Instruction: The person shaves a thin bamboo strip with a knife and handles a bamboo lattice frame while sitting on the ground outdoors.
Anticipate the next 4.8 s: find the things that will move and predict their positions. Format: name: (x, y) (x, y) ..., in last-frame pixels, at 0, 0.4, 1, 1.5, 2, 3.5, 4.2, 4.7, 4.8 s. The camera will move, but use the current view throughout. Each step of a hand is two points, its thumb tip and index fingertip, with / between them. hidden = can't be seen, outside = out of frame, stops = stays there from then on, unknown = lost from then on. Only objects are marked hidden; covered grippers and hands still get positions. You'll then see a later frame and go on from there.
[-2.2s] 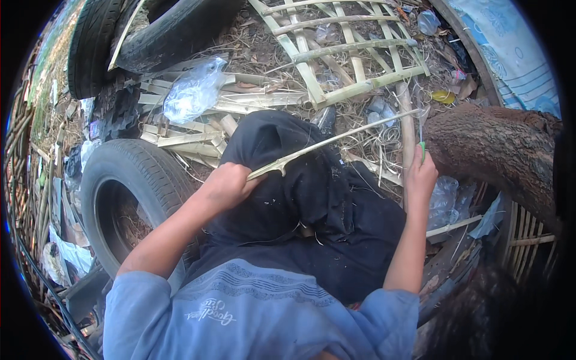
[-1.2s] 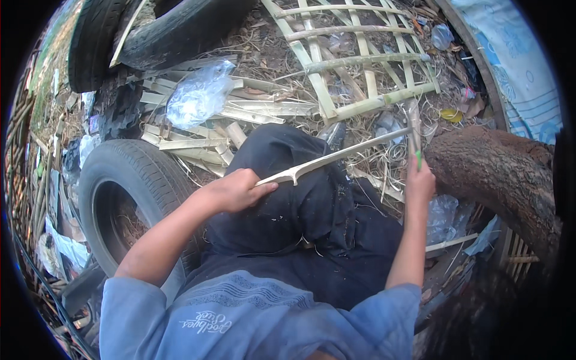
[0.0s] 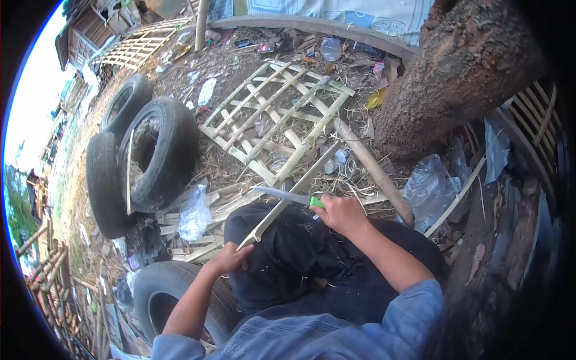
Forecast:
thin bamboo strip: (283, 205) (275, 202) (265, 205) (265, 212) (273, 214) (271, 213) (275, 215) stops
green-handled knife: (304, 200) (299, 201) (345, 148) (277, 208) (323, 173) (281, 214) (291, 212) (342, 168) (339, 165)
left hand: (252, 247)/(244, 267) (244, 246)/(236, 264) (239, 241)/(233, 265) (244, 243)/(238, 268) (247, 245)/(241, 268) (249, 258)/(234, 262) (248, 253)/(236, 260) stops
right hand: (313, 206)/(330, 205) (308, 208)/(323, 206) (352, 161)/(358, 169) (286, 216)/(302, 217) (329, 177)/(341, 184) (290, 220)/(309, 218) (299, 216)/(319, 210) (345, 174)/(361, 181) (342, 173)/(357, 180)

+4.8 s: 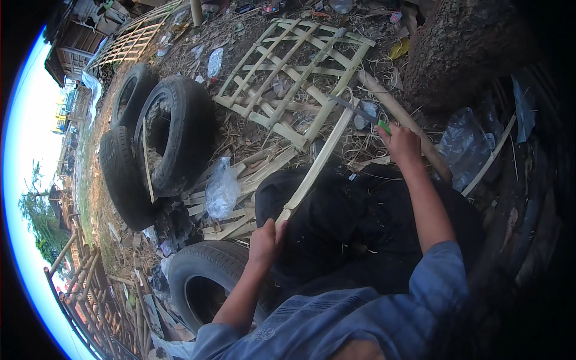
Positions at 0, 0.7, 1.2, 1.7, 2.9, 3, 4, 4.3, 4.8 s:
green-handled knife: (372, 120) (331, 154) (315, 175) (426, 98) (312, 178) (307, 192) (321, 169) (319, 178) (334, 144)
right hand: (377, 128)/(392, 136) (339, 161)/(355, 164) (325, 184)/(344, 178) (427, 100)/(431, 116) (322, 187)/(342, 186) (317, 197)/(339, 194) (332, 174)/(351, 178) (327, 184)/(348, 183) (341, 151)/(360, 150)

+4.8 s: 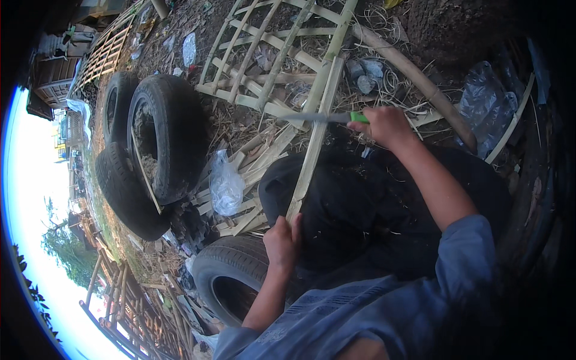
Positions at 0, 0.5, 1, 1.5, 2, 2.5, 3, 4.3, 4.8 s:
thin bamboo strip: (311, 159) (313, 151) (304, 153) (312, 165) (310, 164) (325, 167) (316, 175) (323, 167) (320, 170)
green-handled knife: (339, 118) (402, 91) (378, 113) (329, 177) (318, 163) (424, 109) (400, 114) (456, 78) (322, 173)
left hand: (300, 216)/(287, 230) (298, 218)/(287, 229) (293, 217)/(287, 228) (294, 224)/(294, 236) (298, 223)/(292, 233) (305, 224)/(305, 233) (297, 227)/(292, 233) (301, 221)/(293, 223) (301, 215)/(295, 225)
right hand: (350, 125)/(371, 121) (407, 98)/(416, 122) (389, 131)/(390, 145) (342, 188)/(361, 181) (331, 170)/(352, 158) (426, 110)/(432, 131) (409, 128)/(413, 130) (457, 90)/(465, 106) (329, 181)/(356, 173)

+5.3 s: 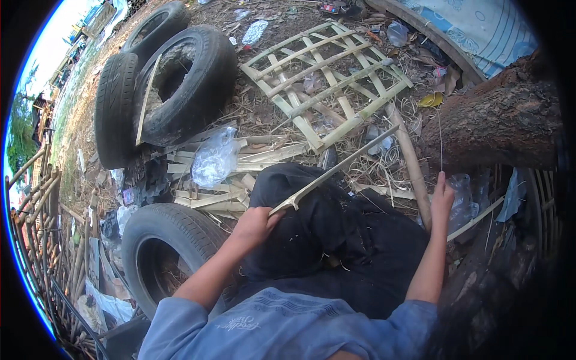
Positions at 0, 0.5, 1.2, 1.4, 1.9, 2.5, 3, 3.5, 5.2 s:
green-handled knife: (442, 164) (399, 173) (354, 172) (359, 169) (377, 158) (376, 158) (349, 174) (345, 179) (323, 198)
left hand: (283, 213)/(272, 221) (281, 213)/(265, 220) (272, 217)/(263, 216) (273, 218)/(264, 217) (268, 220)/(260, 216) (270, 218)/(262, 216) (269, 219)/(260, 217) (270, 219)/(261, 217) (276, 218)/(267, 216)
right hand: (441, 172)/(435, 187) (400, 177)/(397, 189) (361, 188)/(359, 195) (367, 182)/(363, 191) (380, 170)/(373, 183) (378, 170)/(371, 184) (357, 186)/(352, 195) (350, 192)/(349, 202) (334, 207)/(333, 217)

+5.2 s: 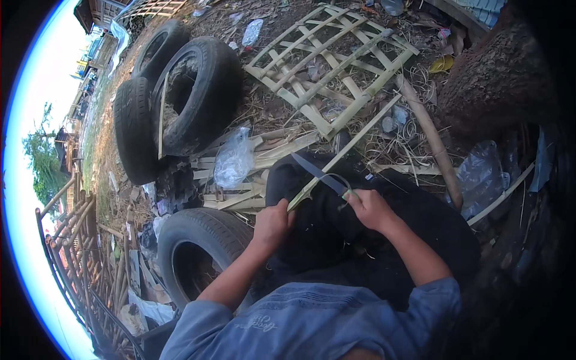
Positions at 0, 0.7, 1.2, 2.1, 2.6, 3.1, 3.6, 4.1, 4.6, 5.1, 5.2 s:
thin bamboo strip: (329, 166) (330, 165) (329, 167) (324, 169) (321, 174) (321, 185) (323, 184) stops
green-handled knife: (335, 185) (344, 173) (339, 191) (336, 202) (429, 134) (389, 147) (385, 155) (387, 147) (376, 154) (377, 154) (381, 152)
right hand: (347, 193)/(349, 203) (350, 192)/(352, 198) (348, 198)/(355, 202) (349, 213)/(357, 207) (416, 152)/(422, 156) (393, 159)/(393, 173) (387, 166)/(387, 187) (383, 163)/(383, 181) (380, 165)/(379, 181) (382, 166)/(381, 183) (384, 165)/(384, 184)

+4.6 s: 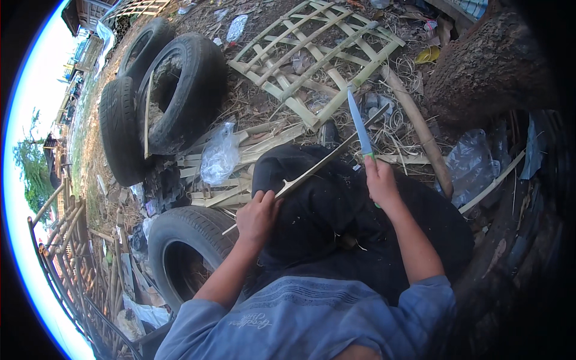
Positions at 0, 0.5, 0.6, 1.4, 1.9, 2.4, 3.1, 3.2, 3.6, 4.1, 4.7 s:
green-handled knife: (364, 144) (365, 144) (369, 142) (377, 132) (353, 144) (343, 156) (349, 152) (330, 168) (334, 162) (330, 169) (326, 173)
right hand: (368, 155)/(368, 172) (370, 156)/(370, 173) (373, 155)/(373, 175) (372, 150)/(373, 171) (362, 153)/(364, 170) (351, 164)/(354, 180) (355, 162)/(356, 182) (341, 175)/(345, 192) (339, 174)/(345, 193) (337, 178)/(348, 201) (334, 182)/(344, 199)

